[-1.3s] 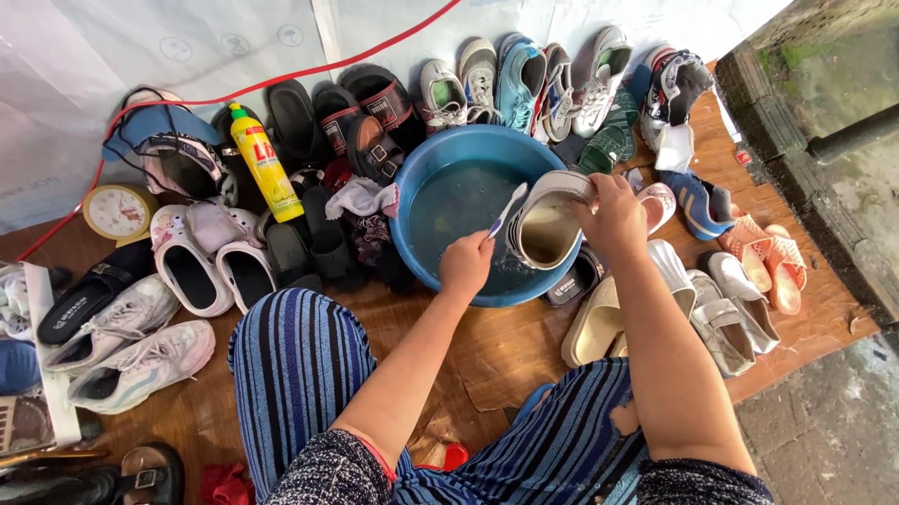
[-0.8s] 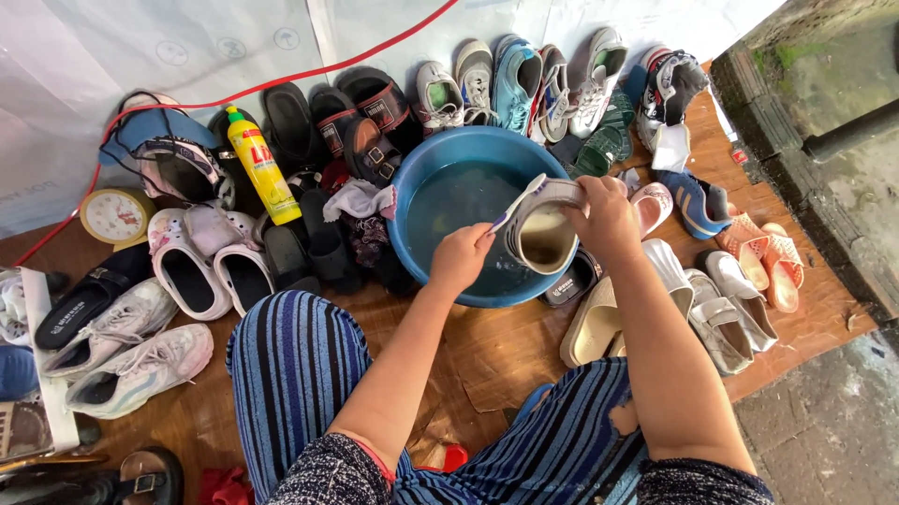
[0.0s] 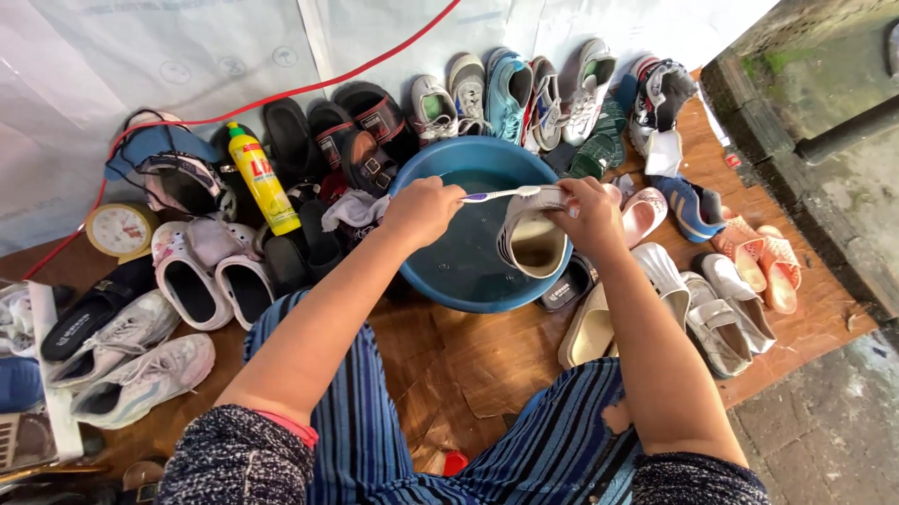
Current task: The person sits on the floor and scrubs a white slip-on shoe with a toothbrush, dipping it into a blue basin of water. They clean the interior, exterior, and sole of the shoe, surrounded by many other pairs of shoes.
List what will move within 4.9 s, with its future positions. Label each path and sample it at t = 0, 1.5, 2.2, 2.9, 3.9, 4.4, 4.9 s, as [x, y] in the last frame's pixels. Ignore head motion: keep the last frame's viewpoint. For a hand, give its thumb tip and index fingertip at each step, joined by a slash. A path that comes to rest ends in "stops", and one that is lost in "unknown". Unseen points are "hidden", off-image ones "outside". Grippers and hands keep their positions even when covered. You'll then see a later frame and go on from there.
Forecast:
white slip-on shoe with black stripes: [535, 233] [526, 229] [525, 211] [556, 218] [556, 233] [551, 224] [550, 226]
white and purple toothbrush: [492, 195] [480, 191] [477, 194] [462, 253] [534, 205] [520, 212] [496, 229]
left hand: [457, 199]/[458, 199] [447, 199]/[449, 199] [453, 212]/[454, 216] [448, 252]/[442, 265] [519, 230]/[521, 211] [510, 239]/[508, 220] [487, 248]/[483, 239]
right hand: [547, 216]/[557, 186] [545, 208]/[558, 182] [560, 195]/[581, 174] [583, 202]/[606, 181] [584, 212]/[595, 187] stops

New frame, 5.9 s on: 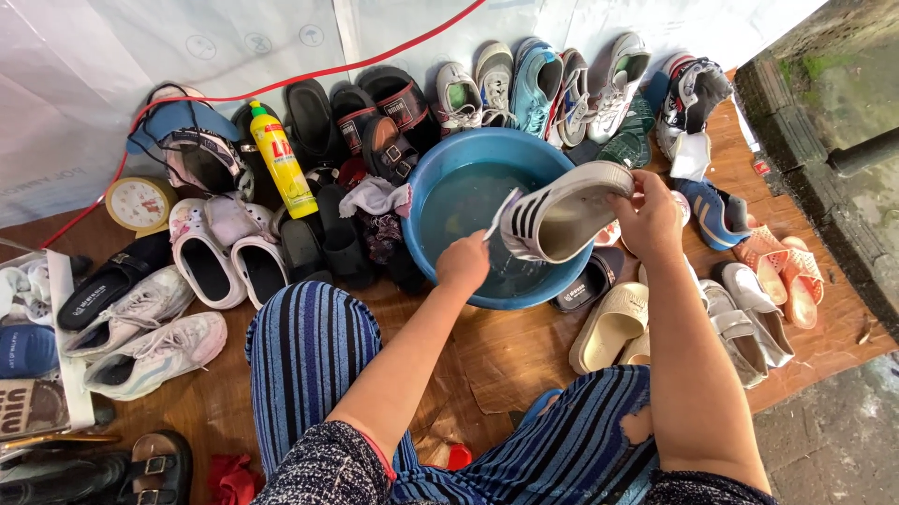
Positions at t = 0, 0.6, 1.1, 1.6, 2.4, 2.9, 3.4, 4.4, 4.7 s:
white and purple toothbrush: [494, 224] [488, 239] [503, 220] [520, 196] [531, 213] [509, 224] [480, 255] [529, 219] [506, 230]
left hand: [482, 244]/[480, 236] [477, 256]/[474, 255] [459, 272]/[460, 281] [509, 218]/[506, 215] [518, 233]/[521, 228] [495, 241]/[498, 241] [469, 268]/[471, 275] [513, 238]/[516, 236] [494, 245]/[497, 245]

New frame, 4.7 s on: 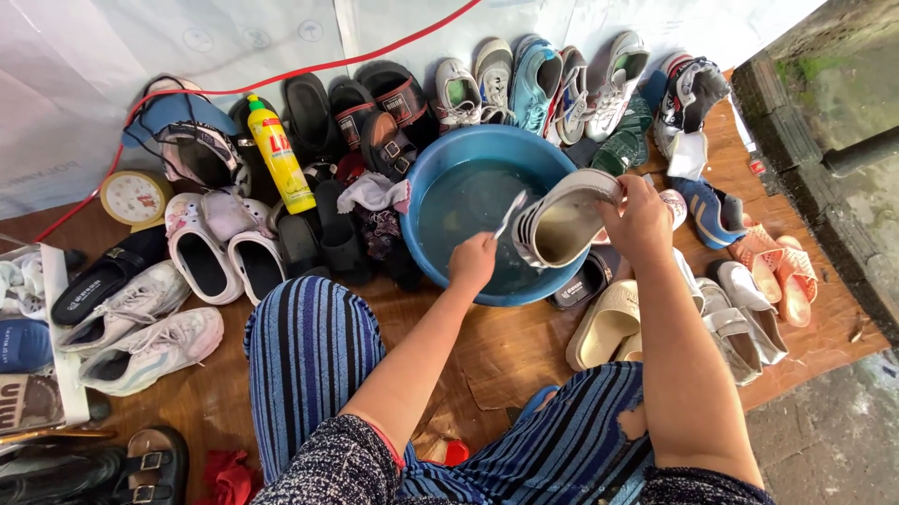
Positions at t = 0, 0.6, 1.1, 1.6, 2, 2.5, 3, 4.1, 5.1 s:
white slip-on shoe with black stripes: [565, 220] [560, 232] [533, 235] [504, 237] [494, 235] [472, 222] [456, 212] [445, 213] [402, 199]
white and purple toothbrush: [503, 224] [494, 218] [538, 164] [528, 167] [577, 158] [564, 186] [553, 210] [501, 201] [431, 211]
left hand: [492, 240]/[494, 240] [485, 235]/[481, 225] [528, 230]/[520, 190] [503, 220]/[511, 196] [490, 221]/[499, 196] [471, 203]/[470, 183] [452, 190]/[450, 173] [432, 186]/[438, 172] [360, 173]/[370, 160]
right hand: [598, 207]/[619, 187] [587, 218]/[604, 192] [556, 222]/[565, 193] [556, 174]/[542, 190] [576, 155]/[573, 160] [550, 278]/[554, 284] [564, 228]/[559, 214] [514, 219]/[508, 206] [440, 241]/[437, 213]

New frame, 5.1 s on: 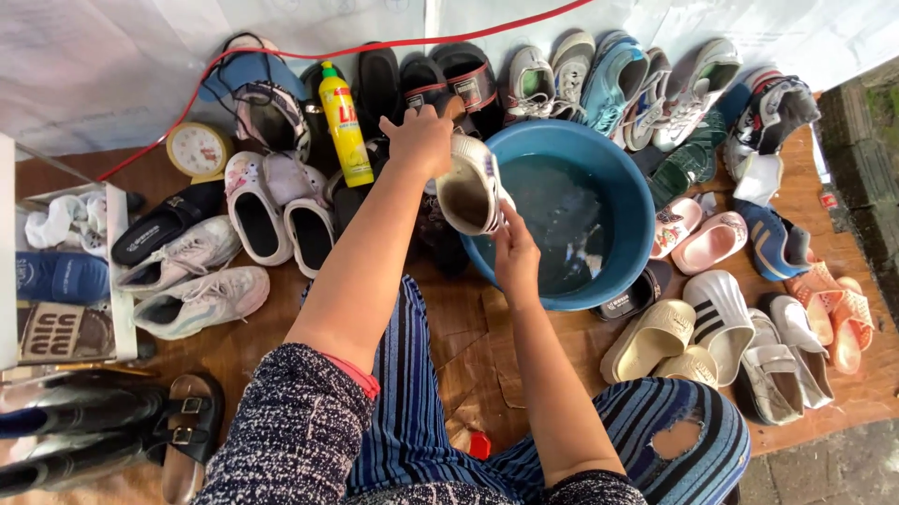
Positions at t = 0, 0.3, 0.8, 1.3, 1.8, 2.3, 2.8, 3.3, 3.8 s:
white slip-on shoe with black stripes: [469, 185] [464, 182] [458, 185] [458, 188] [457, 185] [459, 188] [456, 192] [455, 189] [449, 181]
white and purple toothbrush: [499, 201] [506, 211] [491, 209] [517, 229] [523, 240] [528, 239] [523, 233] [524, 234] [537, 256]
left hand: [432, 153]/[443, 141] [425, 155]/[429, 133] [425, 163]/[426, 140] [413, 158]/[424, 149] [409, 154]/[421, 146] [425, 135]/[426, 129] [429, 132]/[431, 123] [407, 150]/[419, 141] [399, 159]/[410, 145]
right hand: [503, 232]/[505, 203] [510, 241]/[511, 215] [495, 237]/[492, 211] [517, 248]/[517, 226] [524, 254]/[524, 235] [526, 252]/[530, 237] [519, 253]/[522, 236] [521, 259]/[526, 239] [540, 276]/[538, 262]

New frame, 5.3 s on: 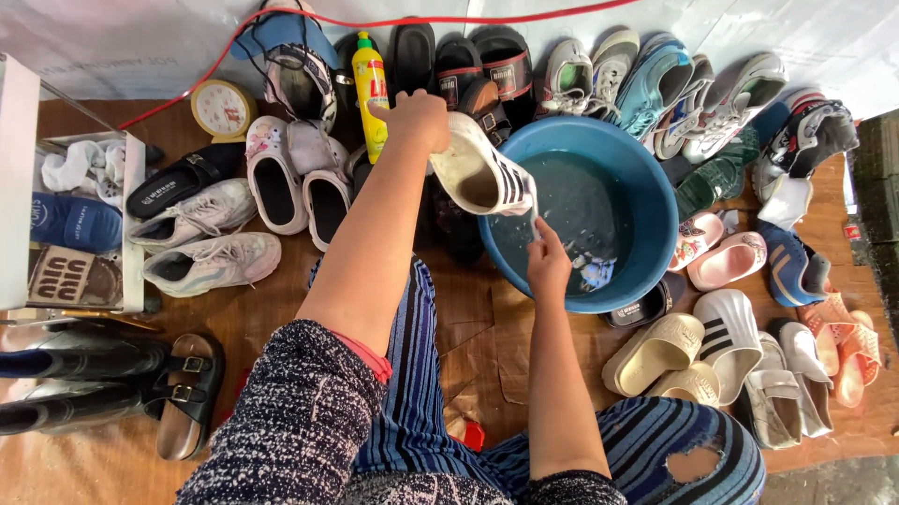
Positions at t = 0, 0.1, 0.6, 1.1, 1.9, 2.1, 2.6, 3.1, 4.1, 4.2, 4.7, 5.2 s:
white and purple toothbrush: [535, 216] [537, 217] [549, 225] [547, 221] [534, 219] [541, 213] [544, 216] [534, 214] [542, 252] [550, 232] [544, 224] [538, 224]
left hand: [433, 142]/[434, 126] [433, 139]/[433, 126] [427, 146]/[426, 121] [428, 147]/[420, 123] [425, 147]/[417, 125] [429, 148]/[422, 125] [438, 143]/[441, 128] [453, 153]/[458, 133] [434, 156]/[434, 128] [432, 155]/[432, 127] [436, 148]/[437, 120] [426, 141]/[435, 128]
right hand: [539, 248]/[542, 226] [542, 248]/[543, 225] [553, 252]/[552, 231] [547, 248]/[547, 225] [531, 246]/[533, 226] [539, 244]/[541, 223] [546, 246]/[547, 226] [535, 244]/[536, 225] [553, 273]/[546, 259] [554, 257]/[552, 239] [545, 248]/[548, 231] [539, 247]/[544, 226]

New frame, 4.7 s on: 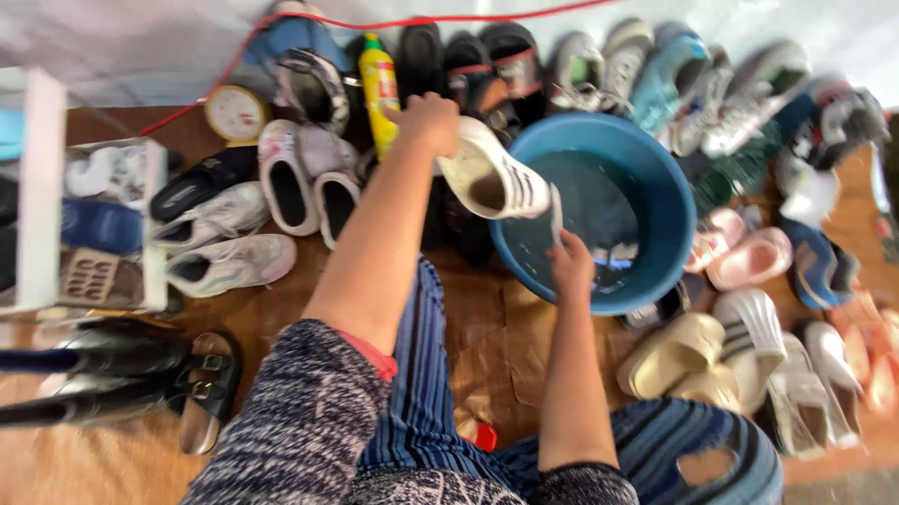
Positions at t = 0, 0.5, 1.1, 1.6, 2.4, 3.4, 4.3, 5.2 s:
white slip-on shoe with black stripes: [490, 171] [485, 169] [491, 169] [482, 160] [475, 170] [479, 163] [474, 180] [473, 182]
white and purple toothbrush: [556, 224] [551, 225] [555, 223] [546, 215] [554, 222] [547, 264] [526, 205] [532, 211]
left hand: [444, 151]/[445, 124] [434, 146]/[443, 132] [438, 143]/[443, 125] [435, 151]/[419, 133] [424, 151]/[418, 129] [443, 148]/[418, 134] [445, 163]/[415, 143] [444, 159]/[420, 139]
right hand: [557, 249]/[560, 231] [552, 247]/[557, 226] [550, 247]/[558, 230] [544, 244]/[549, 225] [554, 248]/[555, 230] [562, 275]/[557, 270] [530, 237]/[532, 215] [529, 240]/[533, 224]

